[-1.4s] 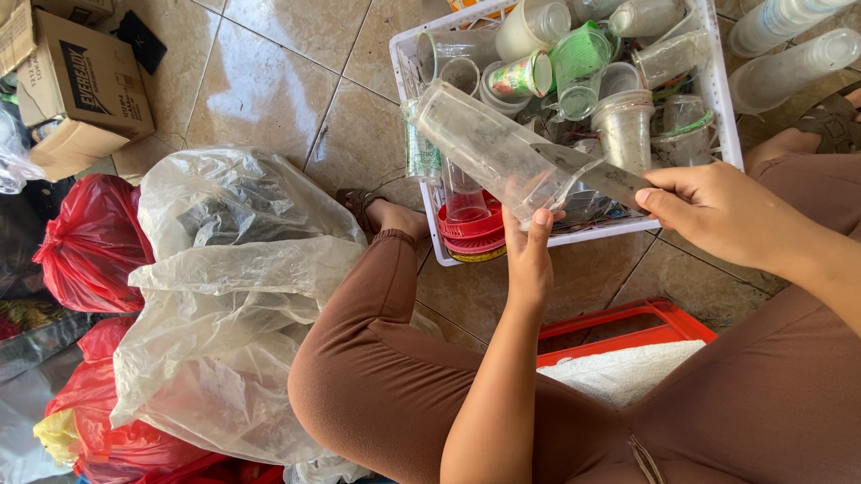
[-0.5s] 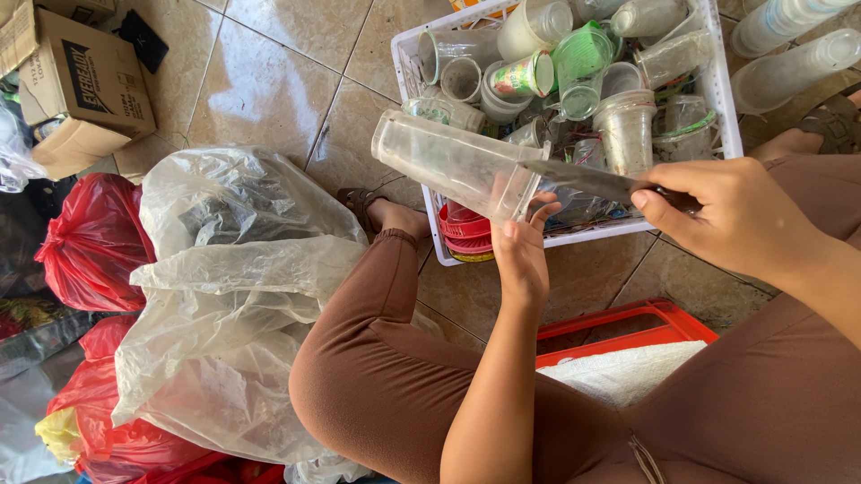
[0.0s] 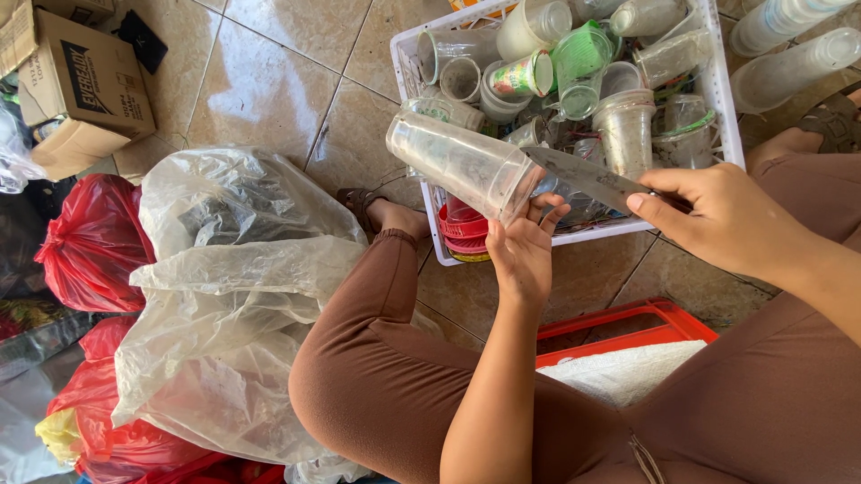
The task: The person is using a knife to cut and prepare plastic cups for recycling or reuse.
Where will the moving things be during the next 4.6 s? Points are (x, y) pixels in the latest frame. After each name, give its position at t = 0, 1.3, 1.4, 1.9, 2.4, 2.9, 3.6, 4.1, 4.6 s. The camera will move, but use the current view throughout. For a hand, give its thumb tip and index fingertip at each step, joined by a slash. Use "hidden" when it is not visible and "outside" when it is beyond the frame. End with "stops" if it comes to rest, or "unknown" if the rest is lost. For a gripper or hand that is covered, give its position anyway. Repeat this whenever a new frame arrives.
tall clear plastic cup: (463, 164) (509, 149) (515, 145) (535, 106) (566, 87) (570, 81) (582, 82) (602, 84) (595, 85)
knife with dark handle: (626, 194) (636, 182) (638, 179) (658, 160) (705, 144) (688, 154) (694, 151) (709, 140) (705, 139)
left hand: (493, 220)/(530, 174) (547, 227)/(550, 169) (555, 223)/(551, 168) (592, 183)/(564, 144) (608, 167)/(574, 130) (572, 169)/(574, 136) (587, 167)/(561, 131) (622, 177)/(568, 129) (616, 169)/(552, 136)
right hand: (638, 206)/(633, 210) (649, 190)/(642, 217) (651, 189)/(644, 216) (678, 177)/(675, 201) (710, 152)/(700, 185) (699, 162)/(687, 199) (702, 158)/(693, 194) (714, 146)/(705, 182) (710, 148)/(703, 183)

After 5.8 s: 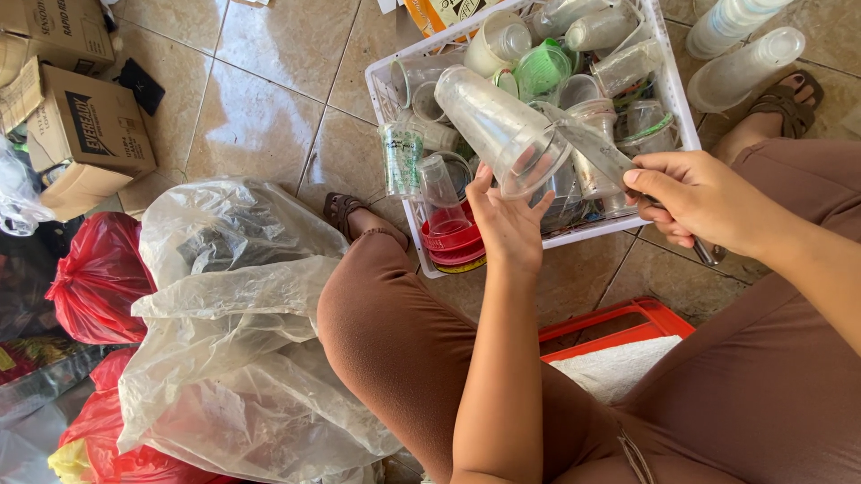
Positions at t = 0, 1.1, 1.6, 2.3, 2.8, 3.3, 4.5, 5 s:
tall clear plastic cup: (500, 129) (518, 137) (538, 134) (564, 140) (537, 138) (523, 136) (555, 151) (543, 145)
knife with dark handle: (624, 175) (633, 167) (641, 161) (652, 153) (640, 160) (638, 165) (641, 160) (643, 160)
left hand: (486, 174)/(505, 143) (510, 164)/(486, 155) (545, 167)/(493, 152) (571, 173)/(515, 151) (551, 165)/(488, 155) (521, 177)/(505, 149) (527, 166)/(576, 152) (541, 174)/(531, 165)
right hand: (631, 179)/(628, 210) (639, 171)/(641, 203) (646, 161)/(644, 194) (653, 152)/(652, 185) (643, 162)/(639, 189) (640, 165)/(637, 194) (646, 159)/(644, 192) (646, 159)/(645, 192)

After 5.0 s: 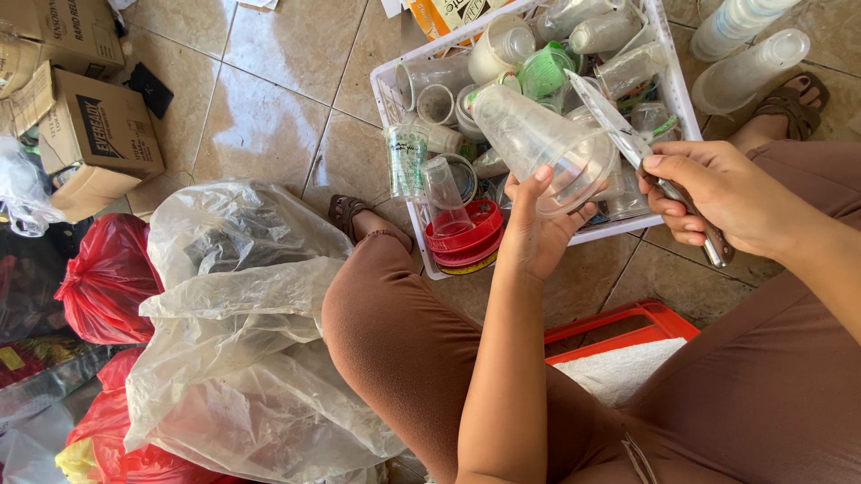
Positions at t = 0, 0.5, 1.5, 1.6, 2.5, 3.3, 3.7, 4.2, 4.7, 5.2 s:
tall clear plastic cup: (545, 147) (553, 136) (508, 135) (500, 134) (541, 130) (530, 130) (501, 134) (512, 136) (510, 130) (523, 140)
left hand: (543, 176)/(533, 166) (571, 188)/(532, 153) (550, 179)/(505, 155) (546, 178)/(498, 154) (571, 186)/(531, 154) (566, 180)/(519, 154) (541, 168)/(500, 156) (516, 176)/(519, 146) (516, 165)/(513, 155) (508, 166)/(541, 144)

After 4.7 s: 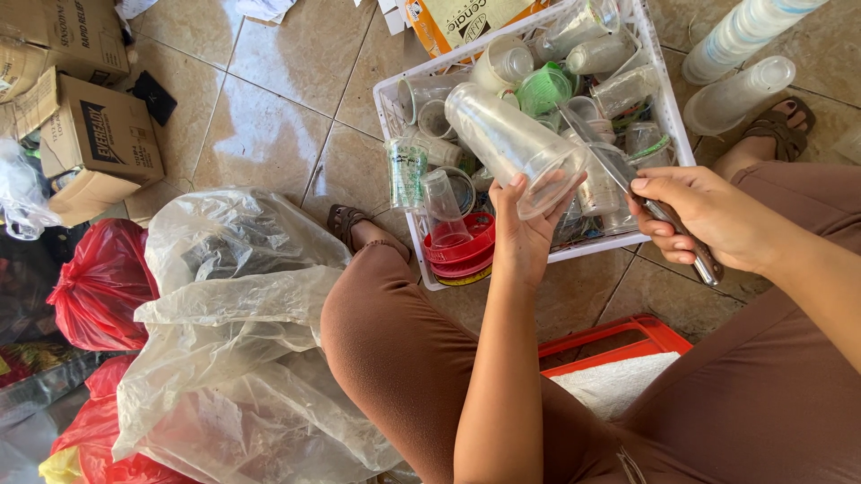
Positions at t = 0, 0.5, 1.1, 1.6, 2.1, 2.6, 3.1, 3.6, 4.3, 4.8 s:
tall clear plastic cup: (514, 148) (527, 158) (545, 154) (562, 145) (533, 153) (512, 155) (541, 156) (557, 151) (533, 162) (554, 169)
knife with dark handle: (634, 186) (634, 186) (644, 179) (655, 166) (644, 181) (636, 188) (645, 178) (646, 167) (630, 185) (634, 179)
left hand: (520, 182)/(516, 171) (512, 183)/(543, 162) (543, 191)/(528, 161) (576, 197)/(523, 166) (561, 190)/(500, 174) (538, 189)/(485, 177) (572, 192)/(512, 174) (597, 193)/(523, 168) (556, 179)/(511, 175) (544, 179)/(542, 174)
right hand: (639, 185)/(638, 215) (638, 184)/(639, 216) (646, 176)/(644, 208) (659, 162)/(657, 193) (649, 177)/(647, 208) (640, 189)/(641, 219) (649, 177)/(645, 208) (652, 168)/(648, 198) (633, 189)/(632, 214) (637, 183)/(636, 207)

